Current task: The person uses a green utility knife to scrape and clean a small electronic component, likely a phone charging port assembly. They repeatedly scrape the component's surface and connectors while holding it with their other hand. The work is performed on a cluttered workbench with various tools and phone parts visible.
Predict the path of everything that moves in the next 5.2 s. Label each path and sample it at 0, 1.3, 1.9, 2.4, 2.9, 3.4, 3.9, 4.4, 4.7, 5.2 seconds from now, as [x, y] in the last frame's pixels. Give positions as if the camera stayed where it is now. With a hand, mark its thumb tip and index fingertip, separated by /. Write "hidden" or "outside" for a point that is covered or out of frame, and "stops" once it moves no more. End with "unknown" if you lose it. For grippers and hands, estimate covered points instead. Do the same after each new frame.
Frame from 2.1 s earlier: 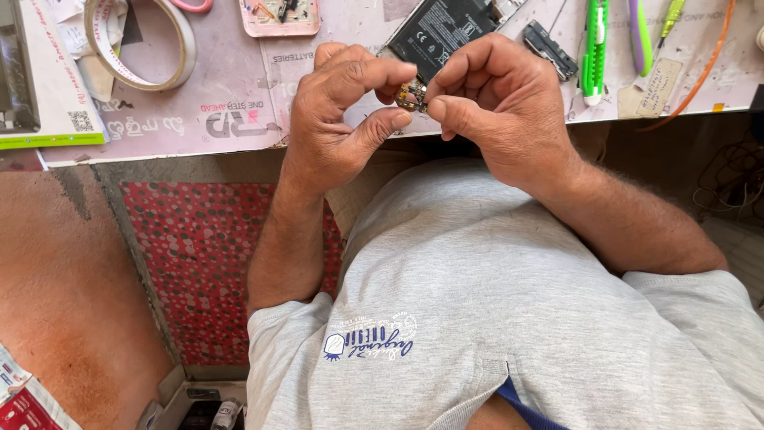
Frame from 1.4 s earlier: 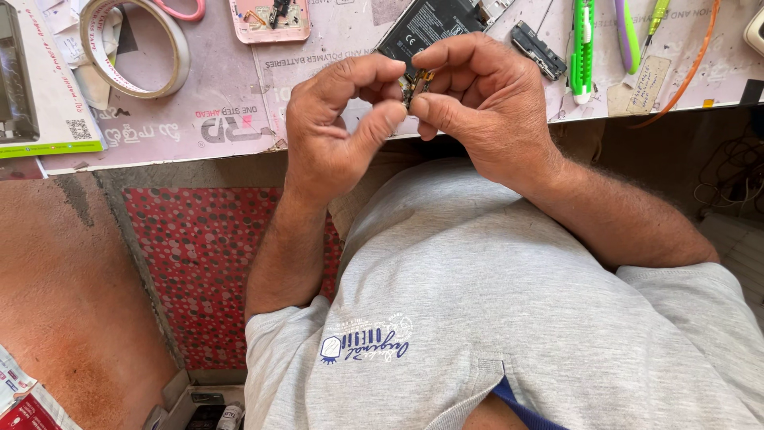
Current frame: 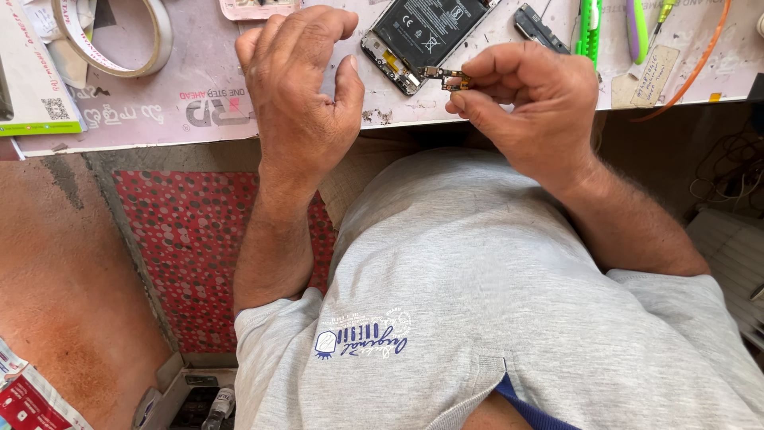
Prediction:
small charging port circuit board: [448, 79] [441, 87] [431, 90] [402, 72] [387, 72] [380, 73] [428, 44] [404, 61] [409, 64] [407, 76]
left hand: [348, 63]/[352, 28] [412, 81]/[420, 64] [405, 78]/[411, 54] [385, 66]/[386, 60] [370, 59]/[363, 38] [367, 61]/[364, 42] [353, 44]/[356, 31] [374, 57]/[372, 38] [380, 56]/[380, 35] [378, 67]/[373, 61]
right hand: [459, 90]/[471, 75] [437, 102]/[463, 65] [439, 100]/[452, 79] [435, 98]/[447, 78] [414, 106]/[423, 73] [396, 97]/[404, 85] [437, 59]/[446, 54] [413, 73]/[425, 52] [417, 73]/[429, 54] [559, 58]/[570, 24]

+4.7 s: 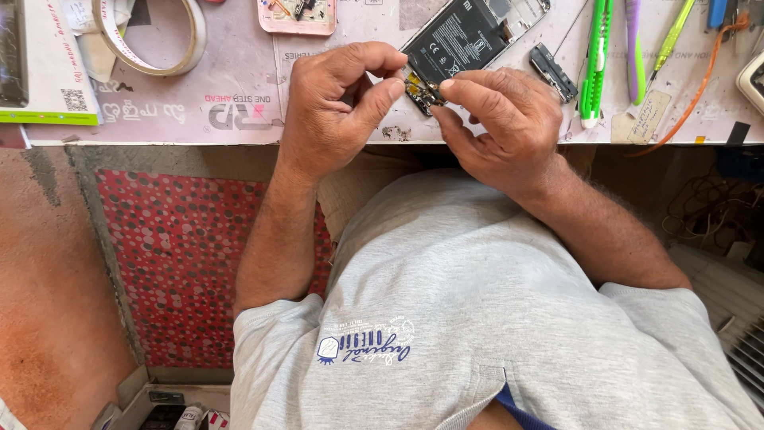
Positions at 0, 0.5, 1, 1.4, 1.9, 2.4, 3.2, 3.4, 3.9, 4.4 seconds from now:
black phone speaker module: [553, 73] [553, 73] [565, 66] [449, 105] [410, 100] [472, 78] [440, 95] [438, 95] [422, 83] [397, 68]
left hand: [399, 83]/[401, 63] [396, 92]/[392, 86] [399, 83]/[397, 78] [402, 87]/[404, 80] [392, 87]/[395, 70] [390, 89]/[390, 65] [382, 85]/[383, 67] [383, 87]/[383, 67] [384, 85]/[384, 65] [397, 67]/[390, 44]
right hand: [432, 101]/[448, 85] [561, 98]/[575, 70] [586, 83]/[576, 64] [475, 107]/[470, 96] [429, 110]/[429, 96] [520, 66]/[492, 69] [481, 94]/[468, 86] [477, 89]/[466, 83] [456, 90]/[452, 75] [421, 92]/[425, 80]

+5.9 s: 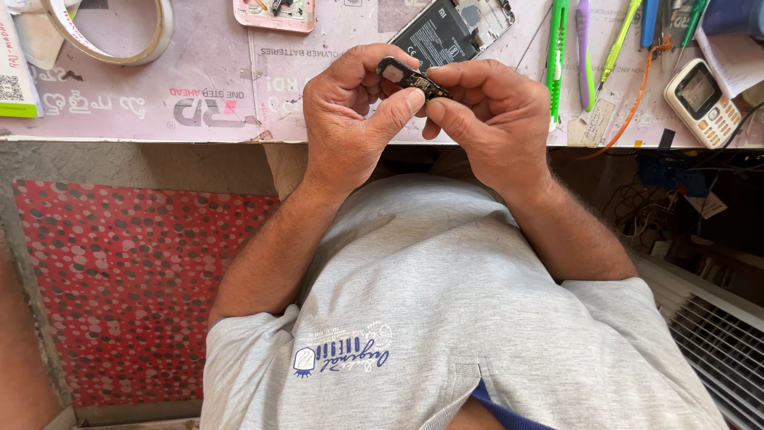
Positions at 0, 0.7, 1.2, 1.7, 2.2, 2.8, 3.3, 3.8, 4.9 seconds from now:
small charging port circuit board: hidden hidden hidden [442, 96] [458, 104] [456, 116] [454, 127] stops
black phone speaker module: [412, 80] [413, 89] [420, 85] [428, 87] [419, 87] [402, 97] [406, 111] stops
left hand: [417, 97]/[410, 66] [400, 91]/[408, 76] [407, 89]/[418, 72] [400, 82]/[418, 77] [390, 82]/[407, 73] [386, 98]/[394, 78] [390, 116]/[401, 95] [392, 116]/[403, 96] [388, 111]/[401, 92]
right hand: [421, 95]/[423, 62] [422, 98]/[428, 69] [418, 78]/[420, 70] [420, 87]/[443, 78] [442, 96]/[460, 81] [437, 110]/[451, 108] [441, 125]/[459, 124] stops

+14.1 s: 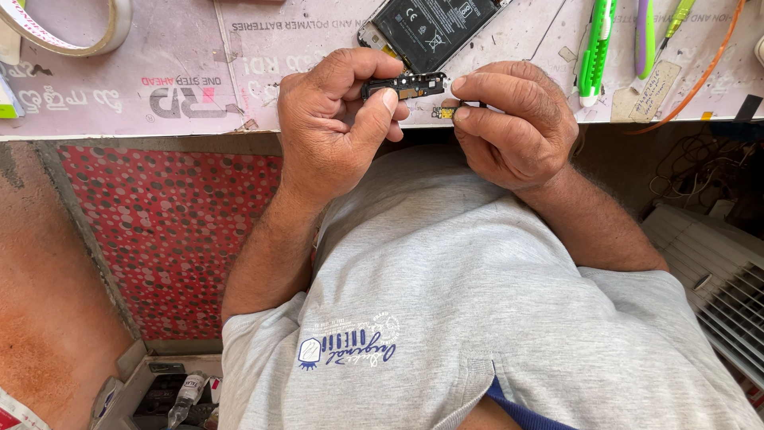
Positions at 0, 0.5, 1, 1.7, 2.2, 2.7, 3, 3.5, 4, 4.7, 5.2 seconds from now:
small charging port circuit board: [457, 109] [456, 110] [454, 112] [455, 111] [462, 106] [495, 92] [486, 97] [501, 87] [482, 69] [478, 59] [465, 45]
black phone speaker module: [403, 87] [404, 87] [403, 88] [403, 88] [405, 82] [455, 67] [451, 66] hidden hidden [474, 75] hidden
left hand: [384, 89]/[395, 67] [384, 89]/[395, 67] [383, 90]/[394, 69] [384, 90]/[395, 68] [387, 84]/[394, 62] [420, 72]/[441, 56] [406, 61]/[432, 46] [482, 132]/[479, 87] [461, 94]/[459, 64] [457, 68]/[466, 37] [465, 67]/[465, 30]
right hand: [442, 105]/[464, 113] [442, 104]/[463, 112] [439, 108]/[459, 114] [440, 108]/[459, 114] [450, 104]/[472, 109] [493, 88]/[518, 92] [480, 91]/[504, 99] [492, 79]/[514, 92] [483, 86]/[534, 70] [493, 46]/[514, 37] [478, 40]/[502, 33]

